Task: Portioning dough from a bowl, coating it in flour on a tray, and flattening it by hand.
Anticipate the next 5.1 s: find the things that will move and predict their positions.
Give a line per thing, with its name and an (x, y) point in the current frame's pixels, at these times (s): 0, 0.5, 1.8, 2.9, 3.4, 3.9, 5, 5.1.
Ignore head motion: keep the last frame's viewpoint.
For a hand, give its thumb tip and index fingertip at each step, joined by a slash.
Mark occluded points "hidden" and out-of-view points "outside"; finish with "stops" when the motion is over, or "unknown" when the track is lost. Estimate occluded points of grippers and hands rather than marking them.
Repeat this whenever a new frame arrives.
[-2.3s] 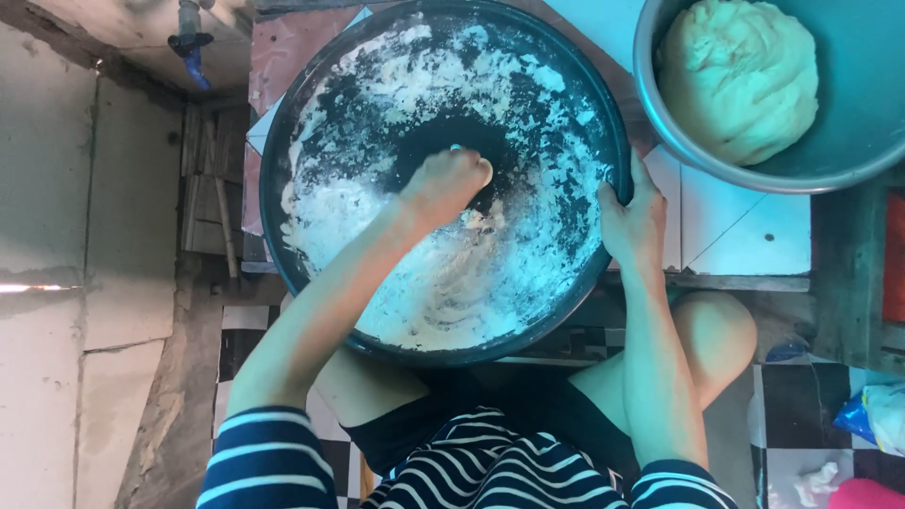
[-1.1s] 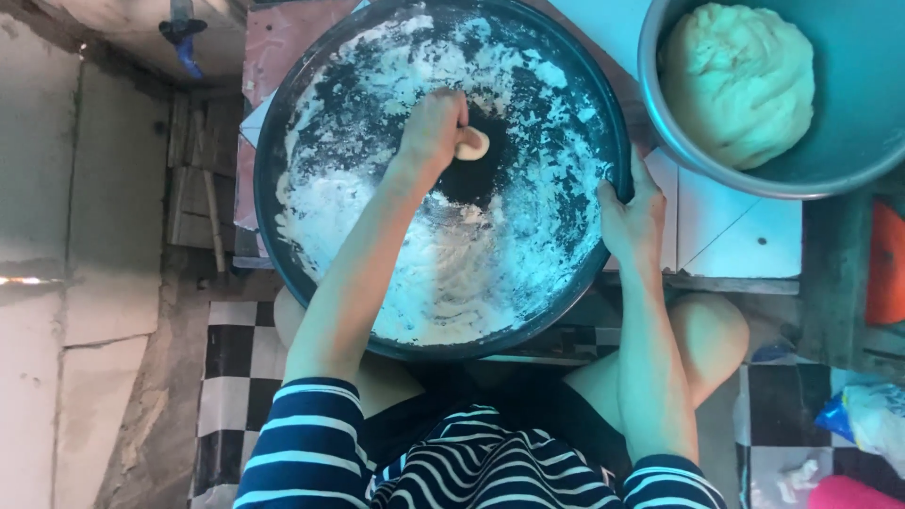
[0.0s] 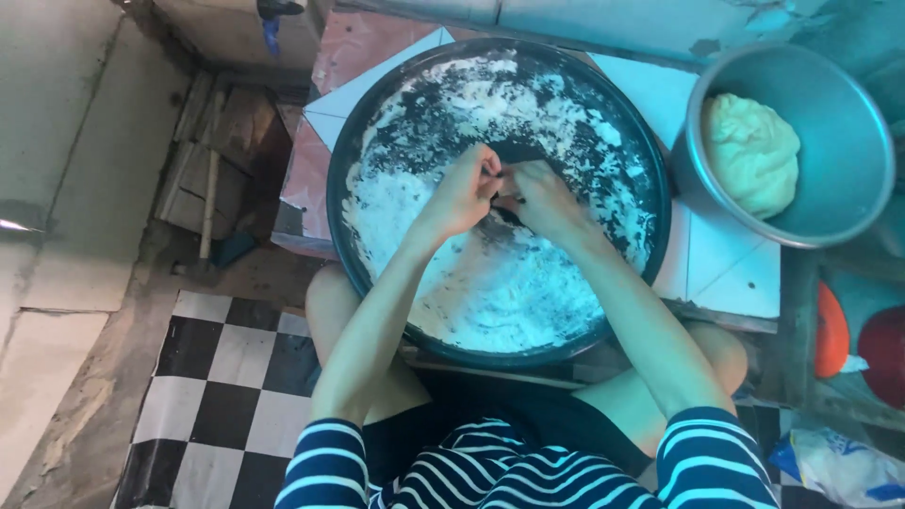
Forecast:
left hand: (491, 185)/(498, 169) (375, 138)/(355, 130) (352, 136)/(350, 137) (352, 153)/(346, 145) (361, 159)/(350, 136) (355, 139)/(348, 133) (367, 133)/(356, 140) (367, 133)/(359, 141)
right hand: (500, 203)/(502, 177) (565, 120)/(537, 149) (447, 148)/(459, 110) (432, 183)/(435, 136) (463, 192)/(471, 144) (507, 132)/(523, 90) (427, 190)/(434, 145) (433, 149)/(444, 109)

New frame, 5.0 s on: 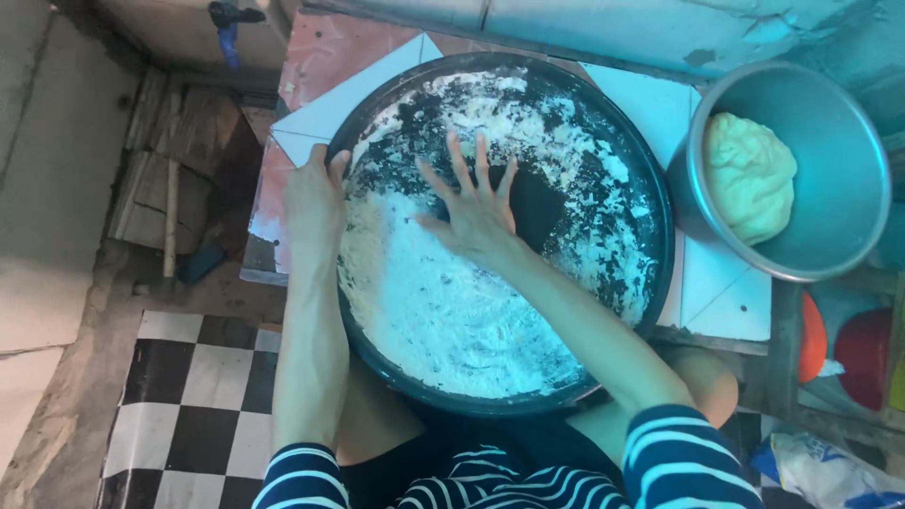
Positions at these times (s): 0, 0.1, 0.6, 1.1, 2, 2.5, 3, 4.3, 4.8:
small piece of dough: hidden hidden hidden (526, 203) hidden hidden (505, 200) hidden hidden
left hand: (346, 150)/(331, 154) (345, 150)/(334, 154) (335, 153)/(328, 155) (334, 149)/(331, 151) (334, 152)/(332, 147) (329, 152)/(324, 145) (324, 152)/(320, 143) (333, 152)/(327, 146) (332, 148)/(323, 140)
right hand: (414, 215)/(420, 162) (421, 169)/(430, 123) (450, 223)/(455, 174) (498, 144)/(507, 103) (436, 230)/(438, 179) (471, 202)/(483, 154) (468, 140)/(471, 97) (419, 160)/(428, 113) (431, 231)/(428, 182)

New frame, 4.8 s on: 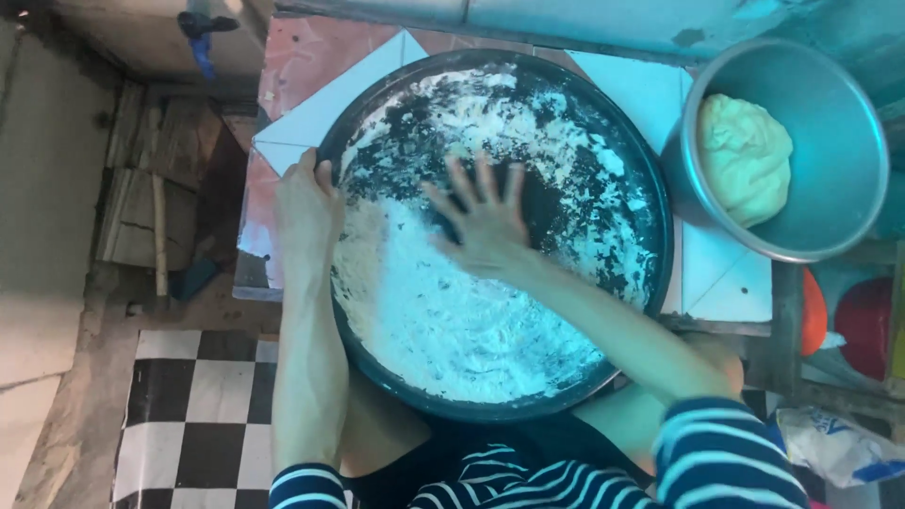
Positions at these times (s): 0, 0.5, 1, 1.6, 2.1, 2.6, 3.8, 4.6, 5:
small piece of dough: hidden (513, 222) (499, 224) (481, 226) (486, 229) (491, 232) (501, 181) (504, 210) (510, 201)
left hand: (322, 160)/(313, 151) (321, 168)/(312, 153) (314, 158)/(307, 146) (322, 168)/(313, 149) (323, 169)/(314, 150) (324, 168)/(313, 150) (328, 162)/(306, 144) (325, 160)/(304, 143) (341, 151)/(322, 126)
right hand: (429, 236)/(422, 186) (496, 180)/(496, 132) (422, 176)/(412, 133) (437, 169)/(439, 124) (426, 191)/(425, 143) (469, 180)/(470, 133) (511, 184)/(510, 180) (505, 217)/(508, 200) (531, 215)/(534, 209)

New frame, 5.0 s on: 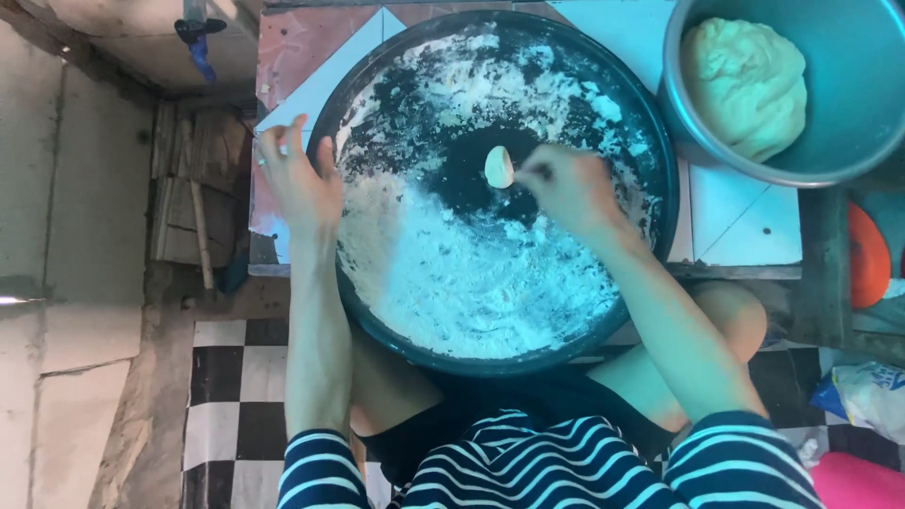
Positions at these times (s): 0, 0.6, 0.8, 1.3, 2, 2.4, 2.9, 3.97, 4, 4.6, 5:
small piece of dough: (499, 167) hidden hidden hidden hidden hidden (447, 144) hidden hidden hidden hidden
left hand: (330, 140)/(307, 118) (522, 118)/(488, 72) (540, 164)/(521, 114) (522, 143)/(496, 91) (520, 145)/(512, 101) (497, 172)/(505, 144) (438, 93)/(448, 99) (484, 158)/(523, 108) (485, 163)/(538, 114) (518, 167)/(491, 117) (498, 144)/(458, 94)
right hand: (523, 178)/(525, 171) (639, 178)/(663, 146) (637, 174)/(652, 146) (639, 176)/(652, 146) (636, 175)/(651, 144) (636, 171)/(652, 140) (632, 174)/(647, 145) stops

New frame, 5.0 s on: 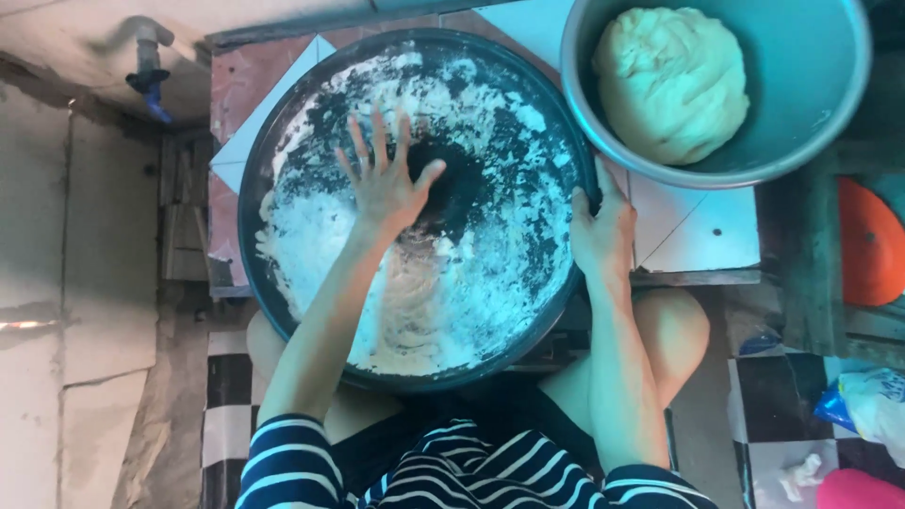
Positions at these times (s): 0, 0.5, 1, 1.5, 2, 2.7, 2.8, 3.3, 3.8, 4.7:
left hand: (446, 163)/(407, 117) (461, 141)/(437, 105) (431, 179)/(453, 141) (488, 156)/(461, 113) (524, 206)/(491, 135) (499, 156)/(470, 101) (466, 151)/(425, 107) (486, 151)/(450, 103) (511, 155)/(481, 107) (487, 192)/(465, 146)

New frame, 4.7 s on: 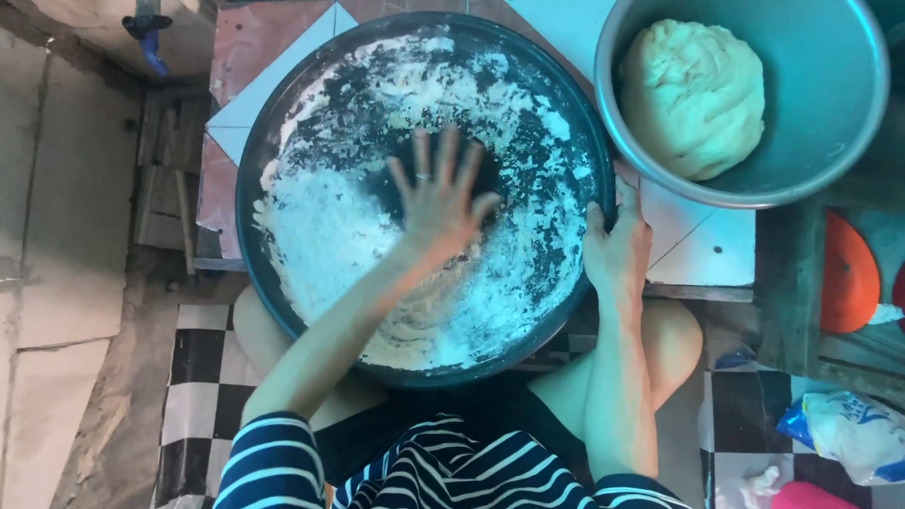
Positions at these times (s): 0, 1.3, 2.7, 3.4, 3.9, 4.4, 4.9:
left hand: (501, 192)/(481, 144) (508, 168)/(514, 119) (461, 201)/(480, 146) (548, 214)/(543, 146) (488, 214)/(522, 162) (483, 217)/(505, 163) (480, 212)/(498, 170)

